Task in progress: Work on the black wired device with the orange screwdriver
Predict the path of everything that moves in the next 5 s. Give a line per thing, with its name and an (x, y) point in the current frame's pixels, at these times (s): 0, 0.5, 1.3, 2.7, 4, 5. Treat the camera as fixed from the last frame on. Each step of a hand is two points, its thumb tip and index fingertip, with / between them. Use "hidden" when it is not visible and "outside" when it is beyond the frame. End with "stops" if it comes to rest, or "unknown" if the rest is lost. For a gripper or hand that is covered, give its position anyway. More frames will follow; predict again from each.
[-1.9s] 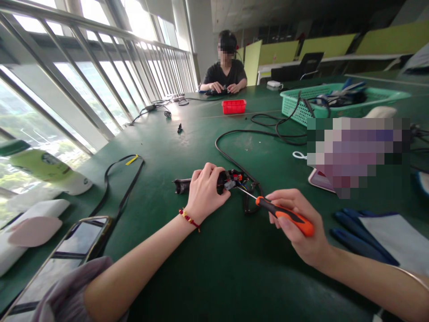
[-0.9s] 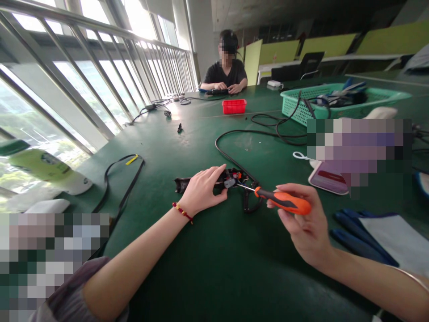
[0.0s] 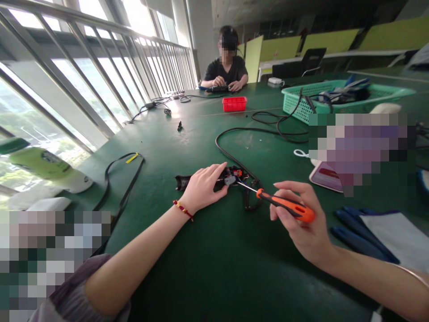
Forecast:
orange and black screwdriver: (283, 204) (281, 195) (281, 205) (282, 206) (285, 198) (282, 189)
right hand: (276, 208)/(278, 190) (278, 206)/(282, 189) (273, 209)/(277, 193) (271, 207)/(275, 192) (280, 200)/(282, 186) (278, 197)/(288, 176)

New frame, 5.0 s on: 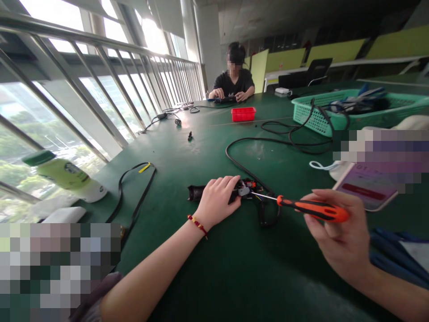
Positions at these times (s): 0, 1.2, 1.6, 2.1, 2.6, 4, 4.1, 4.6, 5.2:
orange and black screwdriver: (308, 207) (310, 210) (311, 213) (311, 211) (311, 216) (310, 208) (310, 217) (310, 209) (310, 218)
left hand: (238, 197)/(241, 179) (240, 200)/(242, 180) (240, 200)/(242, 180) (237, 199)/(242, 181) (239, 198)/(242, 180) (239, 197)/(242, 185) (239, 197)/(241, 190) (239, 197)/(241, 194) (240, 197)/(241, 193)
right hand: (303, 216)/(315, 194) (303, 217)/(312, 201) (301, 220)/(309, 205) (303, 219)/(312, 201) (329, 221)/(309, 204) (319, 218)/(315, 199) (317, 219)/(309, 203) (323, 219)/(316, 200) (326, 225)/(307, 203)

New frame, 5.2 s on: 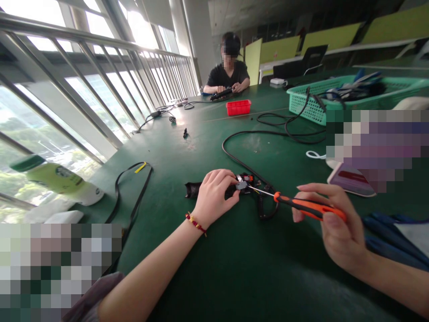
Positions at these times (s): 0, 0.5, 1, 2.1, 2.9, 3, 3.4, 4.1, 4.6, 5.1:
orange and black screwdriver: (306, 207) (305, 206) (305, 207) (306, 201) (306, 196) (306, 197) (306, 213) (306, 205) (306, 200) (305, 210)
right hand: (322, 213)/(302, 193) (321, 210)/(302, 194) (320, 213)/(303, 192) (319, 210)/(306, 191) (314, 208)/(308, 189) (315, 207)/(307, 189) (308, 215)/(293, 206) (305, 211)/(301, 194) (305, 211)/(304, 193) (302, 214)/(300, 195)

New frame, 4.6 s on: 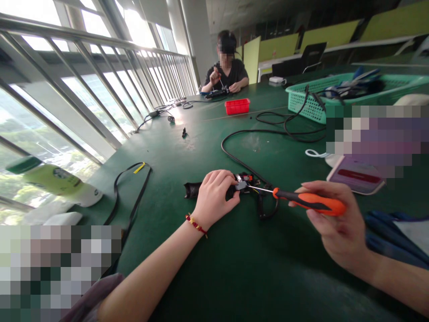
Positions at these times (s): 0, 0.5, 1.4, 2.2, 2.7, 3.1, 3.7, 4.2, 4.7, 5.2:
orange and black screwdriver: (305, 199) (305, 209) (305, 208) (305, 207) (306, 200) (306, 210) (305, 204) (305, 202) (304, 214) (305, 201)
right hand: (304, 210)/(304, 192) (302, 213)/(300, 194) (300, 213)/(298, 194) (299, 211)/(299, 194) (302, 209)/(304, 190) (299, 210)/(297, 195) (298, 210)/(301, 192) (297, 210)/(299, 195) (294, 213)/(295, 200) (297, 206)/(296, 193)

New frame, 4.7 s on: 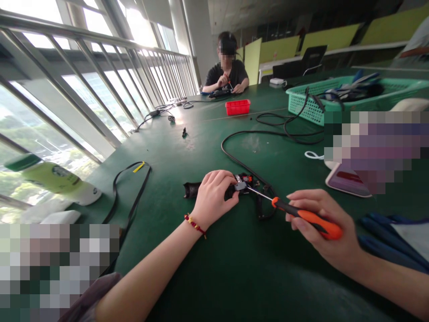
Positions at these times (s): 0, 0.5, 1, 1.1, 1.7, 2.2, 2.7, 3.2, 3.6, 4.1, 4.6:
orange and black screwdriver: (303, 216) (304, 202) (302, 195) (301, 197) (304, 210) (298, 217) (302, 217) (301, 219) (303, 222) stops
left hand: (235, 191)/(236, 186) (235, 191)/(237, 187) (235, 191)/(238, 187) (235, 190)/(238, 187) (235, 191)/(237, 186) (235, 191)/(231, 177) (235, 193)/(231, 178) (235, 192)/(231, 179) (236, 193)/(231, 181) (237, 194)/(233, 183) (238, 195)/(237, 179)
right hand: (292, 214)/(293, 202) (295, 207)/(295, 194) (297, 203)/(298, 188) (297, 205)/(299, 188) (292, 209)/(292, 199) (287, 220)/(285, 213) (291, 219)/(288, 214) (293, 222)/(287, 214) (305, 228)/(295, 205) (304, 225)/(302, 201) (304, 231)/(309, 210)

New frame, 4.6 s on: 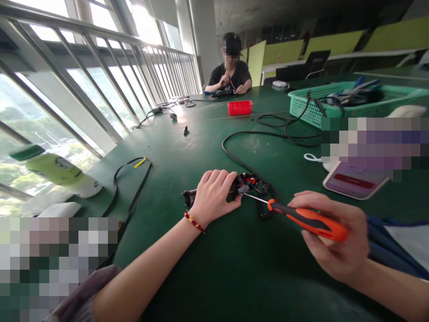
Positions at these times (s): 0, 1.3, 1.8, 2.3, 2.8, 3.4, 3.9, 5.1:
orange and black screwdriver: (301, 217) (302, 219) (303, 226) (300, 224) (301, 219) (301, 218) (301, 226) (301, 225)
right hand: (300, 228)/(305, 207) (298, 232)/(305, 213) (294, 234)/(300, 213) (295, 233)/(300, 214) (295, 231)/(302, 212) (294, 229)/(303, 211) (291, 231)/(298, 211) (290, 228)/(292, 213)

